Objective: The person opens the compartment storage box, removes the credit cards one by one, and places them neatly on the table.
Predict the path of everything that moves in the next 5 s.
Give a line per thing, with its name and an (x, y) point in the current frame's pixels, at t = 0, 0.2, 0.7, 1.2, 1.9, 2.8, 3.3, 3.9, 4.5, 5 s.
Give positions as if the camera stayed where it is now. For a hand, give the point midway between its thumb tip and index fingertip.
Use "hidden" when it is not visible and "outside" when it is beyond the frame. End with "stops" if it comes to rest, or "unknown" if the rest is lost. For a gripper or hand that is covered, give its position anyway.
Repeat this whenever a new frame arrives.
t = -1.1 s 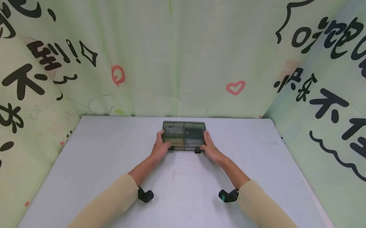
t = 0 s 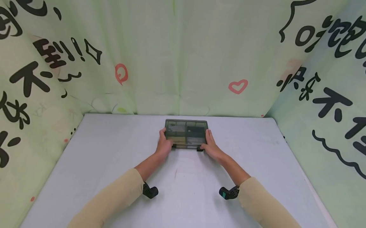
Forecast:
translucent gray compartment storage box: (186, 134) (186, 134) (186, 134) (187, 134) (186, 134) (187, 134) (187, 134) (187, 131) (187, 127) (187, 127)
right hand: (209, 136) (209, 136) (209, 137) (210, 137) (211, 138) (214, 131) (215, 127) (215, 116) (212, 112) (212, 120)

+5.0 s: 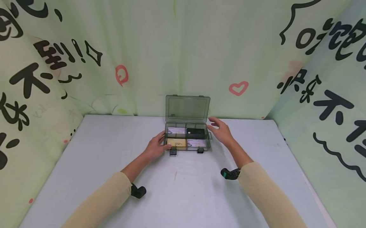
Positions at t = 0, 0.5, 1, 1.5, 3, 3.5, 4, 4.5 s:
right hand: (212, 122) (215, 129) (212, 130) (211, 129) (205, 129) stops

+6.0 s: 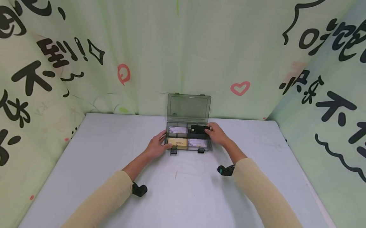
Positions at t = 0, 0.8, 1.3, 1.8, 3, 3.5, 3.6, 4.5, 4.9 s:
black credit card: (200, 129) (206, 127) (213, 126) (218, 127) (220, 134) (219, 138) stops
right hand: (210, 129) (217, 127) (224, 126) (228, 127) (231, 131) (227, 134) stops

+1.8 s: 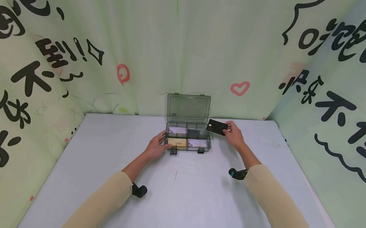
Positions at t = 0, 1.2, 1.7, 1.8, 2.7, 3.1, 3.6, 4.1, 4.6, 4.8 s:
black credit card: (217, 127) (220, 134) (219, 138) stops
right hand: (228, 127) (231, 131) (227, 134) (226, 136) (225, 135) (225, 135) (224, 136) (220, 136) (213, 138) (211, 139)

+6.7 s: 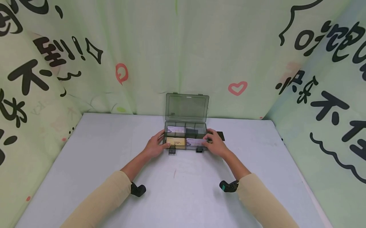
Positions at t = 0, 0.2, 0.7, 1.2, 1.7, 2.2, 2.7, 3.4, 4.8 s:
lavender credit card: (196, 142) (196, 142) (198, 139) (202, 138) (207, 138) (212, 138) (216, 140) (223, 144) (219, 145)
right hand: (208, 141) (209, 140) (211, 137) (214, 136) (219, 136) (224, 136) (228, 137) (234, 140) (226, 146)

